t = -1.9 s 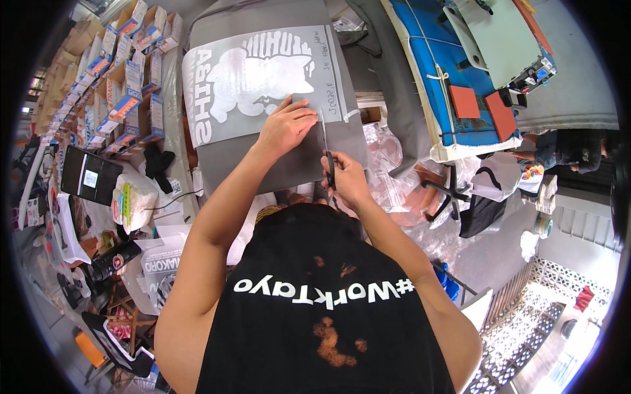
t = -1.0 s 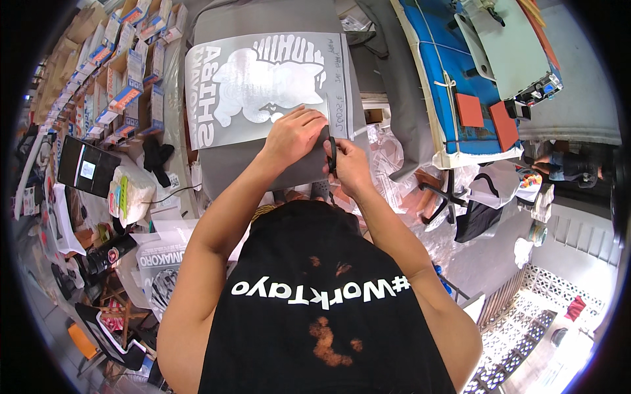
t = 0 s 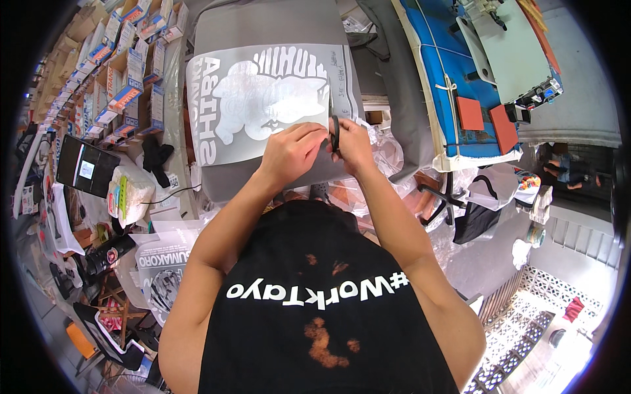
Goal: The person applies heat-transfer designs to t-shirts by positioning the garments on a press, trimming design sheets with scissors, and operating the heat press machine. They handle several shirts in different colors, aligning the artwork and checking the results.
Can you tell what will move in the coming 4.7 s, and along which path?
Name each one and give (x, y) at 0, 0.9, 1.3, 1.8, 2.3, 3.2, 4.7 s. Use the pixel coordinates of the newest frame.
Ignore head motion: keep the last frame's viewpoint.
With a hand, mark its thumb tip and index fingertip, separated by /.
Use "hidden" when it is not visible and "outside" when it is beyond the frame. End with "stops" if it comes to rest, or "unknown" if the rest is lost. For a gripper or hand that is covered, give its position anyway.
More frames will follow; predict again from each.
black-handled scissors: (333, 124) (375, 133) (324, 186) (324, 182) (328, 157) (328, 147) (329, 73)
Shiba Takoyaki transfer sheet: (264, 100) (261, 72) (259, 74) (260, 76) (262, 83) (263, 89) (250, 114)
film strip with handwriting: (342, 84) (365, 83) hidden hidden hidden hidden hidden
left hand: (318, 139)/(323, 133) (260, 111)/(246, 86) (306, 149)/(309, 126) (311, 143)/(312, 128) (314, 144)/(319, 140) (316, 146)/(320, 142) (287, 193)/(290, 188)
right hand: (330, 121)/(327, 130) (374, 134)/(370, 121) (319, 191)/(317, 181) (316, 183)/(319, 174) (320, 156)/(318, 158) (327, 147)/(320, 148) (322, 69)/(322, 73)

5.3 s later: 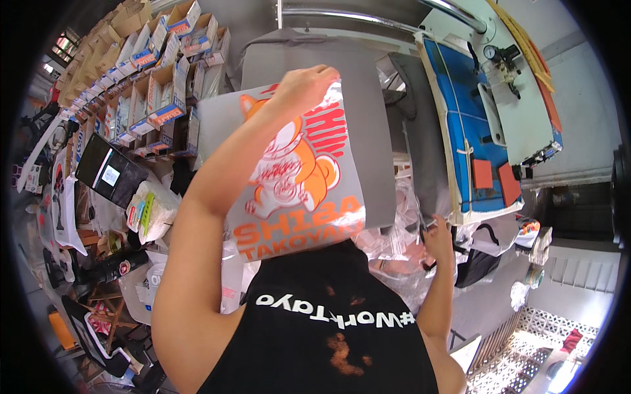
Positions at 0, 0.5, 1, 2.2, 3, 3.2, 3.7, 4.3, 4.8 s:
black-handled scissors: (426, 227) (574, 182) (559, 136) hidden hidden hidden hidden hidden hidden
Shiba Takoyaki transfer sheet: (291, 169) (323, 137) (315, 127) (313, 132) (316, 130) (316, 130) (318, 131) (316, 140) (316, 140)
plain gray t-shirt: (363, 128) (363, 128) (363, 128) (363, 128) (363, 128) (363, 128) (363, 128) (363, 128) (320, 194)
left hand: (326, 84)/(335, 76) (299, 157)/(291, 127) (278, 140)/(268, 116) (297, 57)/(299, 56) (272, 181)/(266, 159) (272, 181)/(266, 159) (272, 181)/(266, 160) (255, 164)/(246, 146) (220, 264)/(223, 254)
right hand: (424, 232)/(434, 218) (572, 186)/(575, 173) (554, 131)/(558, 124) (359, 185)/(363, 164) (359, 188)/(364, 165) (359, 188)/(364, 165) (360, 190)/(363, 167) (381, 172)/(393, 158) (420, 244)/(415, 238)

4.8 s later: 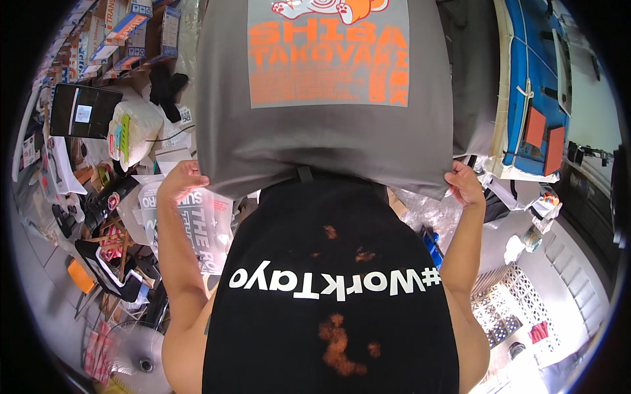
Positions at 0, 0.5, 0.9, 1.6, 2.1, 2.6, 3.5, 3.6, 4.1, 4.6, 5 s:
Shiba Takoyaki transfer sheet: (328, 34) (328, 34) (328, 11) stops
plain gray t-shirt: (325, 98) (327, 20) (327, 20) (327, 20) (327, 23) (324, 15) (313, 24) (314, 25) (334, 33) (321, 32) (324, 37)
left hand: (208, 181)/(213, 167) (209, 69)/(216, 65) (255, 29)/(250, 16) (258, 33)/(253, 20) (227, 1)/(252, 8) outside (187, 58)/(191, 55) (183, 59)/(186, 53) (180, 77)/(177, 45) (182, 79)/(178, 43) (237, 70)/(239, 57)
right hand: (446, 174)/(442, 165) (435, 89)/(425, 89) (389, 52)/(399, 35) (385, 58)/(397, 40) (433, 10)/(401, 22) (471, 6)/(476, 1) (448, 61)/(440, 58) (458, 66)/(452, 62) (465, 68)/(476, 59) (464, 82)/(473, 75) (418, 75)/(427, 63)

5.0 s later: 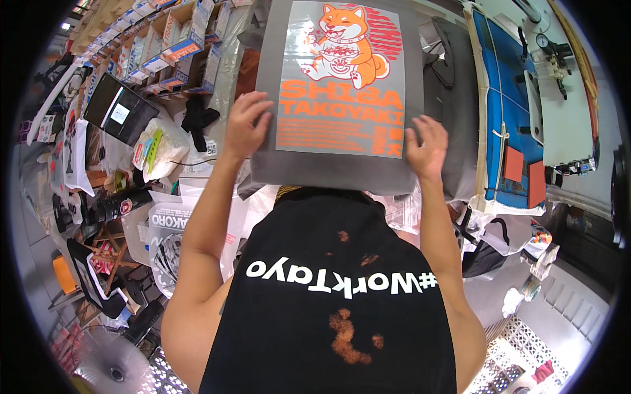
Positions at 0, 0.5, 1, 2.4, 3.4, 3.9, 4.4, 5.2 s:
left hand: (267, 115)/(269, 104) (283, 122)/(283, 111) (281, 118)/(282, 107) (216, 117)/(218, 86) (281, 141)/(280, 130) (282, 141)/(280, 129) (276, 139)/(274, 130) (279, 135)/(278, 125)
right hand: (411, 131)/(418, 120) (393, 137)/(398, 126) (398, 133)/(402, 123) (453, 134)/(453, 137) (389, 153)/(397, 144) (389, 152)/(397, 143) (384, 153)/(390, 147) (554, 154)/(555, 164)

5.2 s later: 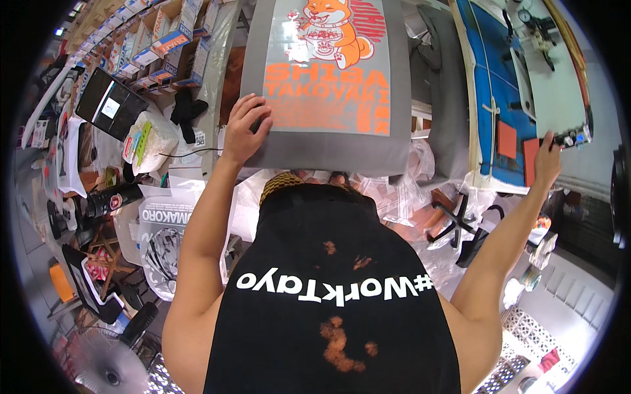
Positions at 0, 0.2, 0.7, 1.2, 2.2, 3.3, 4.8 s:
gray t-shirt with wave print: (446, 98) (446, 98) (446, 98) (446, 98) (500, 120) (441, 275) (465, 108)
blue and white heat press head: (515, 97) (510, 89) (426, 71) (343, 62) (335, 42) stops
left hand: (268, 118)/(266, 108) (271, 116)/(270, 106) (261, 98)/(261, 90) (193, 142)/(193, 138) (475, 137)/(466, 130) (422, 252)/(426, 238) (412, 10)/(406, 7)
right hand: (549, 131)/(550, 143) (543, 120)/(547, 135) (454, 105)/(523, 89) (333, 81)/(407, 19) (477, 156)/(473, 157) (457, 309)/(454, 299) (518, 73)/(514, 72)

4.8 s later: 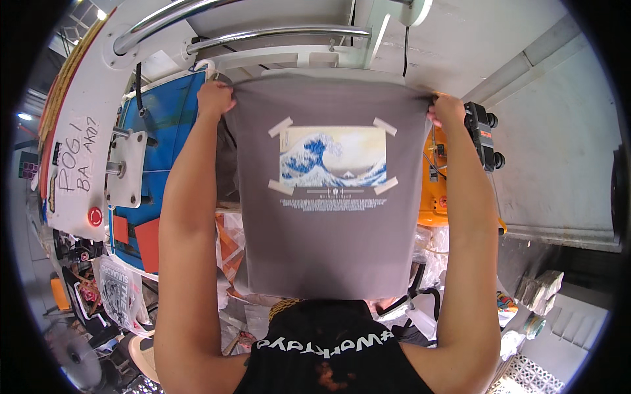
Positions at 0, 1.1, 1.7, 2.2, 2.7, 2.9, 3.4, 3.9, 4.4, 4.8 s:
gray t-shirt with wave print: (330, 187) (331, 188) (336, 203) stops
blue and white heat press head: (133, 172) (133, 172) (133, 172) (140, 171) (138, 170) (142, 163) (140, 160) (142, 167) (198, 205) (319, 144)
left hand: (233, 87)/(231, 84) (245, 230)/(252, 225) (216, 266)/(216, 261) (99, 214)/(101, 215) (99, 208)/(99, 209) (105, 203)/(101, 204) (106, 206)/(100, 202) (113, 215)/(105, 210) (183, 287)/(164, 278) (135, 260)/(132, 256)
right hand: (441, 104)/(437, 104) (420, 239)/(406, 235) (408, 288)/(408, 287) (366, 281)/(365, 283) (366, 298)/(366, 298) (372, 301)/(372, 300) (377, 307)/(375, 307) (379, 298)/(378, 300) (254, 317)/(261, 300) (345, 258)/(434, 261)

